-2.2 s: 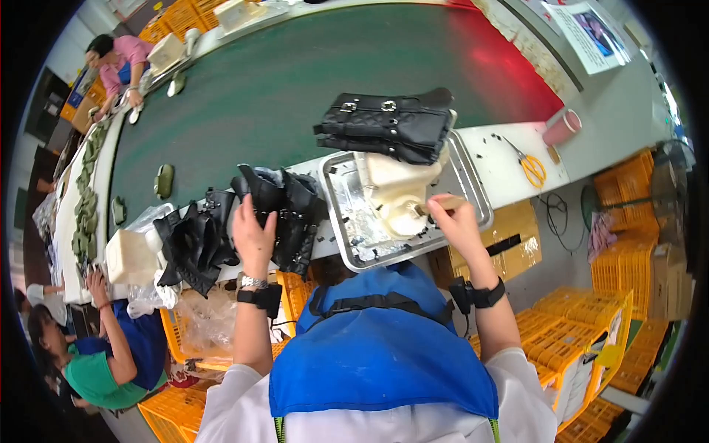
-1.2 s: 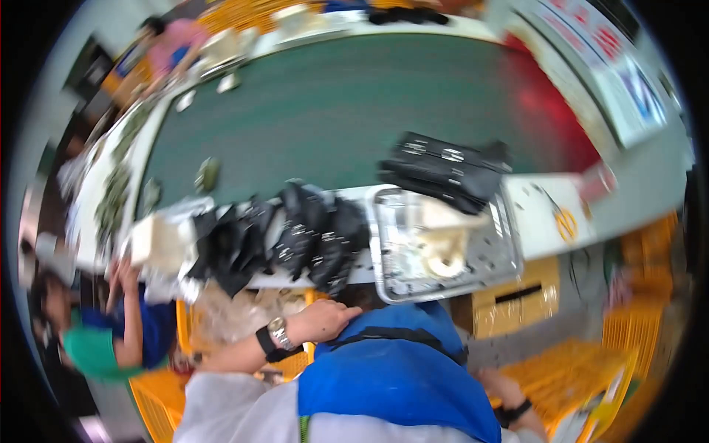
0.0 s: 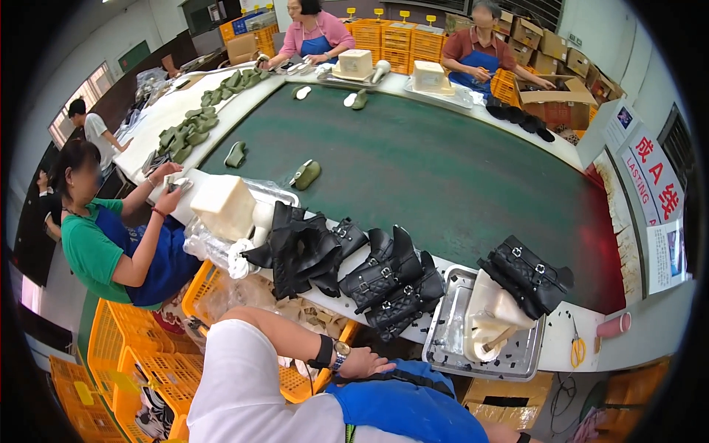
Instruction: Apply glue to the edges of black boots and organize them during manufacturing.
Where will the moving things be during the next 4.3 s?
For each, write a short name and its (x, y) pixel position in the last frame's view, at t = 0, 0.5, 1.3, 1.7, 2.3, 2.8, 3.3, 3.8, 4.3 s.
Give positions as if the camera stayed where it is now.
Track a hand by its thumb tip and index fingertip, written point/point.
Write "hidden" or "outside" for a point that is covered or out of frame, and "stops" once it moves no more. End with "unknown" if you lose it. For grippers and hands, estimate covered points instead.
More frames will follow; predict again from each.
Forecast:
left hand: (353, 372)/(395, 365) (352, 364)/(388, 361) (419, 391)/(447, 377) (512, 438)/(536, 427) (495, 427)/(507, 418) (475, 432)/(478, 427) (468, 407)/(469, 402) (494, 381)/(498, 366) (492, 366)/(492, 350)
right hand: (450, 427)/(455, 425) outside outside outside (501, 430)/(497, 431) (485, 407)/(483, 408) (476, 420)/(465, 432) (492, 426)/(492, 427) (540, 418)/(548, 420)

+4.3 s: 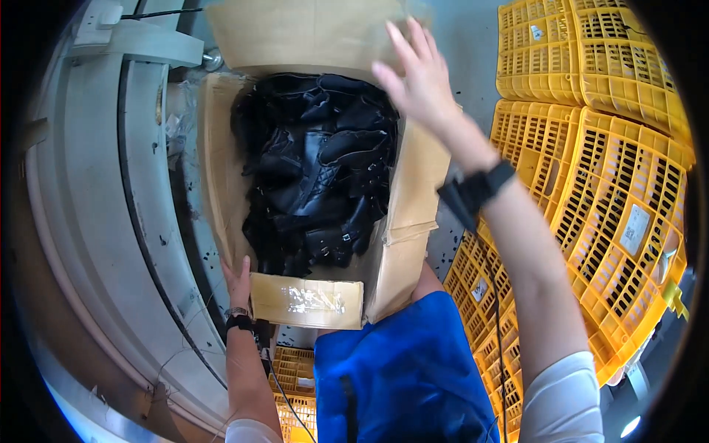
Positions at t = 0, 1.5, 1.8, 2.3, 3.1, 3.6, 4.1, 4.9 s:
bunch of black buckled boot uppers: hidden (311, 138) (305, 147) (308, 187) (276, 214) (275, 213) (329, 327) hidden
bunch of black quilted boot uppers: hidden hidden hidden (341, 124) (315, 132) (314, 136) (408, 195) hidden
left hand: (246, 259)/(222, 256) (326, 156)/(318, 151) (313, 148)/(300, 145) (293, 184)/(283, 177) (251, 209)/(263, 198) (252, 208)/(264, 197) (314, 328)/(305, 304) unknown
right hand: (377, 71)/(392, 30) (335, 166)/(338, 149) (346, 147)/(340, 123) (341, 114)/(370, 83) (352, 143)/(335, 112) (327, 147)/(315, 126) (402, 236)/(397, 210) unknown

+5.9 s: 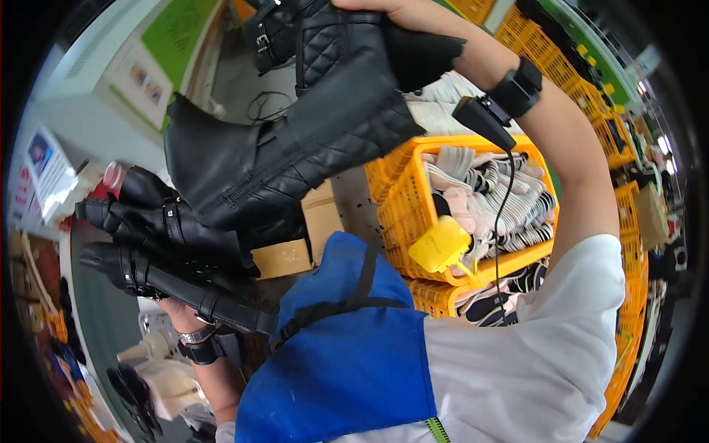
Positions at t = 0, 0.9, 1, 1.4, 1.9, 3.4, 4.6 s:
bunch of black quilted boot uppers: (316, 105) (249, 289) (243, 288) (213, 308) (212, 316) (214, 314) (227, 333)
right hand: outside/(323, 19) (258, 325)/(257, 306) (246, 314)/(243, 293) (215, 334)/(209, 308) (213, 344)/(208, 315) (211, 309)/(218, 313) (207, 334)/(205, 315)

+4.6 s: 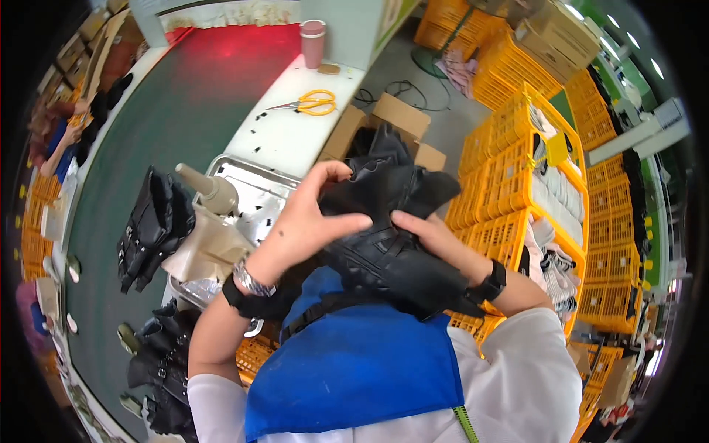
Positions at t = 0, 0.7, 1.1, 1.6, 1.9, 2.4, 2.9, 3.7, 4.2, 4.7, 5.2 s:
cardboard box: (382, 133) (382, 133) (382, 133) (382, 133) (382, 133) (382, 133) (382, 133) (382, 133) (382, 133) (382, 133) (384, 168)
bunch of black quilted boot uppers: (393, 227) (328, 248) (227, 322) outside (169, 429) (170, 437) (160, 433) (164, 403) hidden hidden hidden
left hand: (366, 224)/(347, 174) (299, 322)/(247, 255) (232, 384)/(175, 371) outside outside/(179, 432) outside outside (156, 421)/(139, 419) (394, 241)/(401, 208) (365, 231)/(362, 225) (388, 212)/(377, 200)
right hand: (402, 211)/(390, 197) (332, 284)/(304, 268) (247, 327)/(188, 275) (216, 259)/(203, 245) (230, 261)/(218, 254) (241, 271)/(228, 266) (250, 270)/(237, 268) (279, 286)/(266, 283) (410, 244)/(407, 243) (427, 252)/(426, 253) (400, 225)/(399, 228)

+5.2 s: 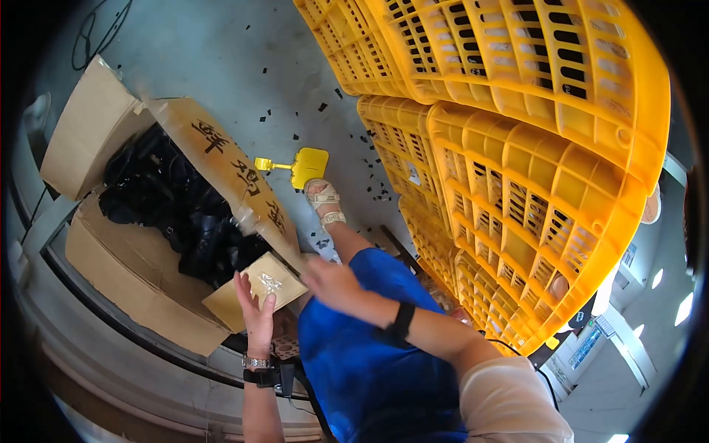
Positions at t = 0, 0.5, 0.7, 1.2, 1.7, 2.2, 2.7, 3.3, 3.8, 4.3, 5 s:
cardboard box: (177, 210) (178, 222) (184, 225) (171, 224) (169, 293) stops
yellow clip-on label holder: (299, 167) (299, 167) (304, 163) (328, 172) hidden hidden hidden (628, 360) (604, 334) (617, 365) (617, 365)
left hand: (274, 295)/(240, 276) (248, 276)/(233, 267) (249, 276)/(233, 268) (258, 283)/(218, 268) unknown
right hand: (305, 278)/(309, 275) (279, 172)/(277, 166) (273, 166)/(276, 162) (352, 174)/(343, 171) unknown

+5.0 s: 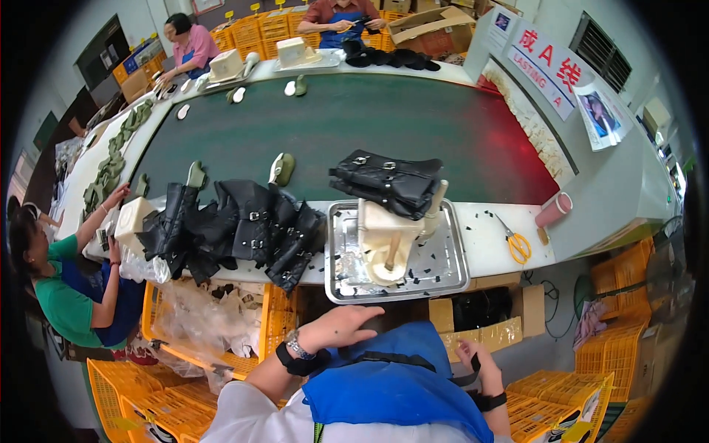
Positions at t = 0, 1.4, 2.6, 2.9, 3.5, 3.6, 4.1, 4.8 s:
wooden glue brush: (392, 250) (392, 250) (392, 250) (397, 250) (422, 265) (429, 262) (407, 251) (397, 234)
single black boot upper: (253, 224) (375, 288) (301, 238) (304, 240) (305, 259) (314, 266) (341, 277) (351, 269)
left hand: (374, 333)/(382, 309) (348, 315)/(351, 267) (295, 275)/(299, 230) (297, 278)/(301, 236) (286, 264)/(313, 257) (291, 271)/(320, 263) (314, 283)/(348, 270) (335, 299)/(347, 245)
right hand: (456, 352)/(458, 342) (386, 286)/(378, 280) (397, 258)/(411, 244) (391, 249)/(398, 249) (419, 261)/(419, 264) (429, 254)/(424, 257) (391, 254)/(389, 248) (390, 234)/(393, 237)

